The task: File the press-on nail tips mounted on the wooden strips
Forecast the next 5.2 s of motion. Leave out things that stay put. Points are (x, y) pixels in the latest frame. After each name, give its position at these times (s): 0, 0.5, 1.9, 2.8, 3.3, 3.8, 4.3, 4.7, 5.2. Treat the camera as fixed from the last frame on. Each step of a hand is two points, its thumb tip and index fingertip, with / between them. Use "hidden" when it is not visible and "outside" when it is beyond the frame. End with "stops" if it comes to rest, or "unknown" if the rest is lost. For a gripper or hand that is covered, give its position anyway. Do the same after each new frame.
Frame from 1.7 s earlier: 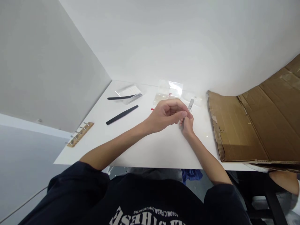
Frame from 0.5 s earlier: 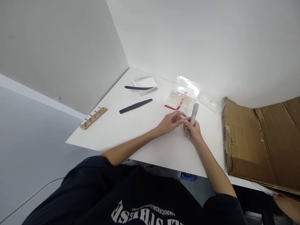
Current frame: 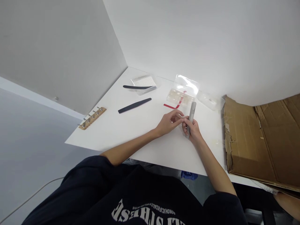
gray nail buffer file: (190, 119) (190, 119) (185, 123) (181, 128) (184, 127) (181, 129) (184, 127) (184, 127) (182, 129)
wide black nail file: (135, 105) (135, 105) (162, 126) (165, 131) stops
left hand: (185, 120)/(183, 118) (181, 118)/(179, 119) (173, 116)/(176, 124) (175, 123)/(182, 121) stops
right hand: (184, 118)/(184, 122) (184, 118)/(184, 122) (177, 125)/(177, 124) (177, 126)/(176, 125) stops

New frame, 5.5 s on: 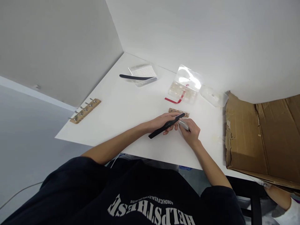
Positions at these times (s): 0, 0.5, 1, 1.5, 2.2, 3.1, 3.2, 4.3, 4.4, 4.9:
gray nail buffer file: (184, 125) (193, 119) (197, 116) (187, 122) (183, 124) (186, 123) (183, 125) (202, 112) (201, 113) (193, 114)
wide black nail file: (167, 126) (167, 125) (159, 113) (167, 125) (166, 125) (167, 125) (167, 125) (141, 102) stops
left hand: (177, 117)/(184, 115) (176, 117)/(184, 114) (165, 102)/(172, 103) (175, 117)/(182, 119) (176, 118)/(181, 121) (176, 118)/(181, 121) (176, 119)/(181, 121) (155, 102)/(160, 98) (164, 107)/(169, 103) (175, 121)/(184, 114)
right hand: (180, 123)/(180, 120) (183, 119)/(184, 117) (185, 117)/(185, 115) (182, 122)/(181, 120) (180, 123)/(179, 121) (181, 123)/(180, 121) (180, 124)/(179, 121) (189, 114)/(188, 113) (188, 114)/(187, 113) (182, 117)/(182, 116)

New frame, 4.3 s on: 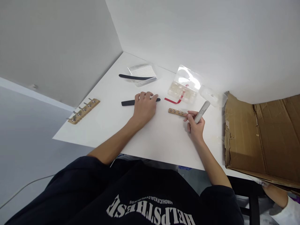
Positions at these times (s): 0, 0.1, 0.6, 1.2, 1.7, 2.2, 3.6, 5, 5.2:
gray nail buffer file: (202, 112) (200, 113) (193, 114) (194, 114) (184, 117) (173, 113) (175, 122) stops
left hand: (155, 103)/(160, 99) (164, 107)/(169, 103) (175, 121)/(184, 114) (175, 121)/(182, 116) (178, 121)/(180, 118) (173, 108)/(172, 110) (181, 112)/(180, 120) (180, 114)/(184, 119) (180, 116)/(183, 119)
right hand: (189, 114)/(188, 113) (188, 115)/(187, 114) (182, 117)/(182, 116) (182, 118)/(182, 117) (174, 125)/(175, 125) (171, 134)/(171, 131) (181, 122)/(179, 120) (183, 122)/(178, 117) (183, 121)/(180, 117)

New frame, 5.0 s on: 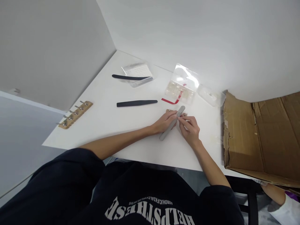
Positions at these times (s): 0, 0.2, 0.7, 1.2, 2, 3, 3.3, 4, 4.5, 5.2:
left hand: (178, 115)/(182, 120) (177, 117)/(181, 120) (178, 121)/(180, 123) (176, 116)/(186, 118) stops
right hand: (181, 123)/(176, 119) (181, 122)/(178, 119) (179, 120)/(181, 128) (178, 121)/(180, 131) stops

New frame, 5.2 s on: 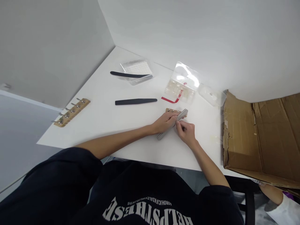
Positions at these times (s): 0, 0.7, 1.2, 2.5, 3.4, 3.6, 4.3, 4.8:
left hand: (176, 116)/(185, 118) (179, 115)/(186, 115) (180, 116)/(183, 117) (180, 116)/(179, 116) (179, 113)/(176, 113) (180, 114)/(175, 116) (181, 116)/(176, 120) (180, 114)/(176, 120)

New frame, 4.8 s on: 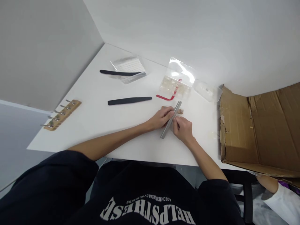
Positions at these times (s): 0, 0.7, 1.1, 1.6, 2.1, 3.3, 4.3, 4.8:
right hand: (175, 119)/(176, 127) (169, 124)/(171, 131) (168, 125)/(170, 133) (179, 116)/(180, 125) (180, 116)/(182, 124) (179, 116)/(183, 125) (181, 114)/(181, 124) (179, 115)/(181, 125)

